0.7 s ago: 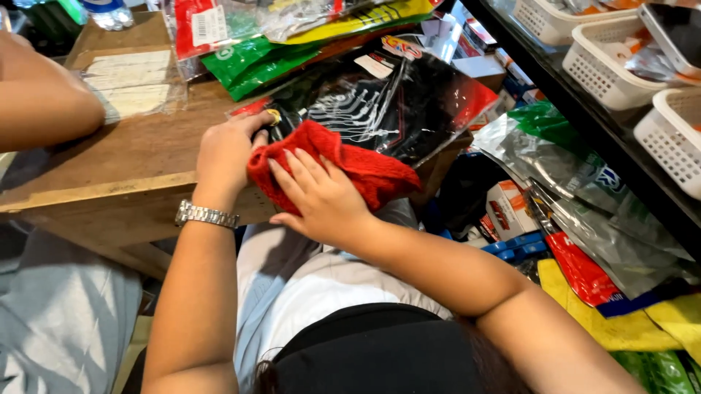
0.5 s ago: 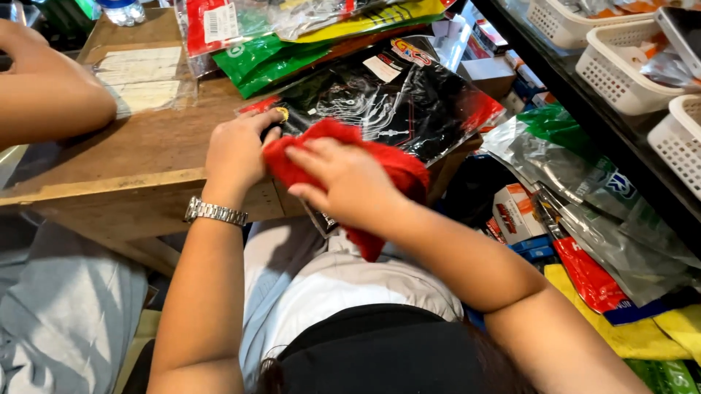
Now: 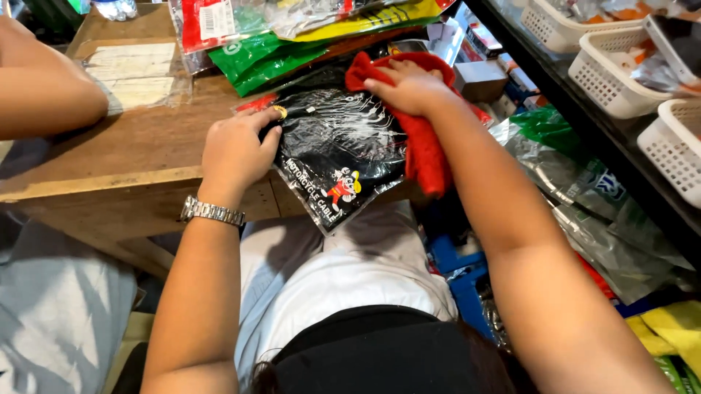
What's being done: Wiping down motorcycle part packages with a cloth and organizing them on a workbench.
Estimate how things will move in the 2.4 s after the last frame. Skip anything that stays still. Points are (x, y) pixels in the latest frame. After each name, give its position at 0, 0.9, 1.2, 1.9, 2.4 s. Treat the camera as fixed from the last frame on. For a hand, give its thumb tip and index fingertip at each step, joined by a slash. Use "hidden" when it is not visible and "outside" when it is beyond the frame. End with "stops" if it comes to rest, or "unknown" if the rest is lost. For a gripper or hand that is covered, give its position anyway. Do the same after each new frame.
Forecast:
red cloth: (414, 109) (354, 134) (376, 110) (398, 105) (346, 140)
left hand: (275, 130)/(276, 117) (266, 127)/(264, 89) (269, 126)/(264, 89) (268, 126)/(267, 104) (263, 132)/(256, 91)
right hand: (370, 83)/(378, 68) (274, 118)/(273, 107) (317, 90)/(318, 76) (330, 87)/(335, 71) (270, 125)/(263, 114)

